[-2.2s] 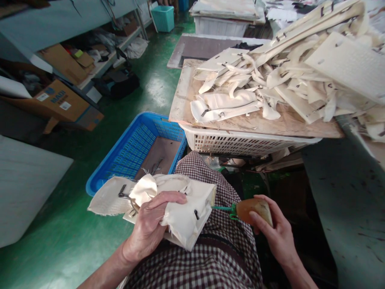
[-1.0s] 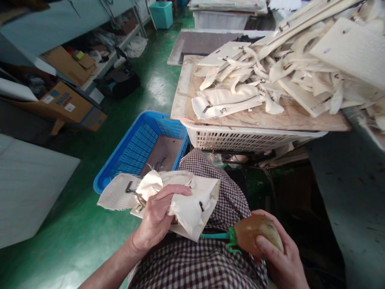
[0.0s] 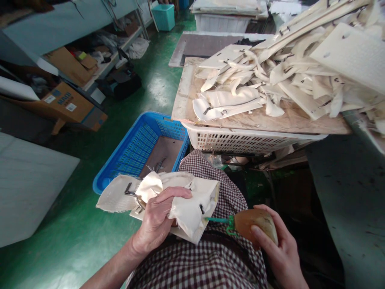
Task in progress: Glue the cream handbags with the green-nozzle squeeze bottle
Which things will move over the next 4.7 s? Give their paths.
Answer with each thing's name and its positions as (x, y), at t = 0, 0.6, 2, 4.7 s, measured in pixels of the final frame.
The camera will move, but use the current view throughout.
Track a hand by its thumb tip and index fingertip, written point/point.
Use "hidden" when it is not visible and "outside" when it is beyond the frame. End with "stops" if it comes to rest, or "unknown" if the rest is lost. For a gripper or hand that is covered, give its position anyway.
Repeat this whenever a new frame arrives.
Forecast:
green-nozzle squeeze glue bottle: (254, 225) (256, 215) (259, 225) hidden
cream handbag: (227, 104) (227, 104) (227, 104) (233, 95)
left hand: (184, 202)/(190, 201) (183, 199)/(191, 200) (184, 198)/(191, 198) (232, 91)/(224, 87)
right hand: (252, 226)/(256, 210) (253, 218)/(261, 204) (261, 221)/(257, 206) unknown

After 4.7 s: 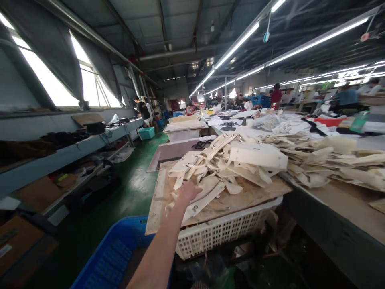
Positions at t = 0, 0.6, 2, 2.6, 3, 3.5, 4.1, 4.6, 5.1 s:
cream handbag: (200, 197) (198, 193) hidden hidden hidden hidden hidden outside hidden

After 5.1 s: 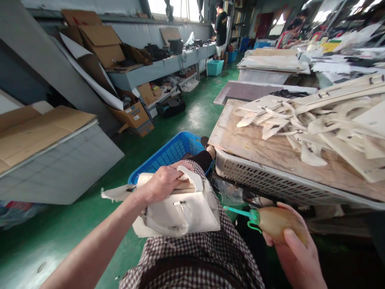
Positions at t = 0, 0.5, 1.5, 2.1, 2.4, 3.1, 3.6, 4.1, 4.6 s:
green-nozzle squeeze glue bottle: (279, 225) (276, 221) (255, 202) (259, 202) (258, 203) (264, 214) (267, 226) (295, 232) (270, 217)
left hand: (185, 176)/(184, 186) (196, 174)/(190, 178) (194, 176)/(190, 180) (196, 176)/(193, 180) (197, 177)/(193, 180) (201, 176)/(195, 180) (202, 176)/(198, 181) (184, 172)/(183, 180) (185, 172)/(182, 180)
right hand: (282, 225)/(280, 205) (277, 223)/(279, 200) (254, 208)/(256, 186) (257, 208)/(259, 186) (256, 209)/(257, 187) (263, 222)/(261, 199) (266, 229)/(260, 208) (302, 234)/(288, 211) (267, 220)/(272, 200)

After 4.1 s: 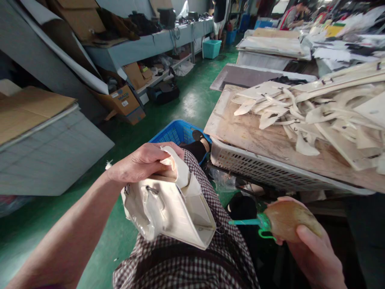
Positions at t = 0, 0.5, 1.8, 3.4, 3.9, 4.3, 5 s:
green-nozzle squeeze glue bottle: (289, 221) (266, 208) (261, 210) (267, 211) (266, 212) stops
cream handbag: (168, 202) (168, 202) (170, 204) hidden (167, 218) (166, 219) (164, 222)
left hand: (177, 164)/(176, 173) (178, 165)/(176, 173) (186, 168)/(186, 176) unknown
right hand: (296, 224)/(283, 201) (263, 211)/(268, 191) (257, 214)/(261, 191) (265, 211)/(270, 196) (263, 211)/(265, 196) (264, 214)/(265, 199) (263, 215)/(268, 199)

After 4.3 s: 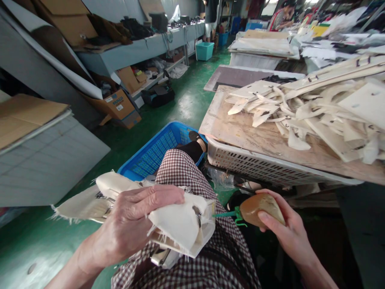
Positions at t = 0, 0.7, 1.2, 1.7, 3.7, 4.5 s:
green-nozzle squeeze glue bottle: (260, 210) (260, 209) (267, 218) (262, 230) (267, 241) (294, 234)
cream handbag: (159, 218) (157, 222) (154, 224) (153, 230) (163, 232) (157, 221)
right hand: (258, 209)/(259, 194) (257, 210)/(261, 195) (265, 214)/(263, 202) (261, 225)/(261, 213) (266, 239)/(267, 224) (297, 235)/(284, 218)

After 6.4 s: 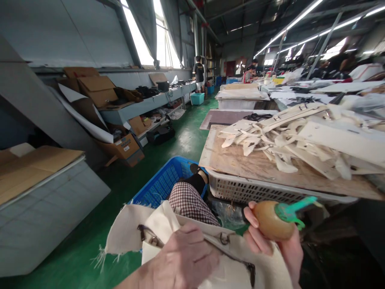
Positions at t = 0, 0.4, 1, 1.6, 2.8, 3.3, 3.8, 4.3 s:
green-nozzle squeeze glue bottle: (274, 220) (242, 205) (284, 236) (254, 223) (249, 232) (251, 234) (251, 251) (251, 252)
cream handbag: (199, 253) (174, 244) (171, 242) (171, 243) (170, 247) stops
left hand: (212, 273)/(228, 261) (230, 278)/(259, 279) (181, 190)/(187, 191) (188, 195)/(195, 199) (185, 197)/(193, 201) (187, 198)/(192, 203) (188, 199)/(193, 203) (190, 200)/(195, 204)
right hand: (287, 213)/(256, 210) (255, 195)/(234, 202) (287, 240)/(279, 215) (252, 221)/(253, 209) (247, 232)/(246, 214) (249, 237)/(248, 216) (251, 255)/(246, 229) (249, 255)/(246, 230)

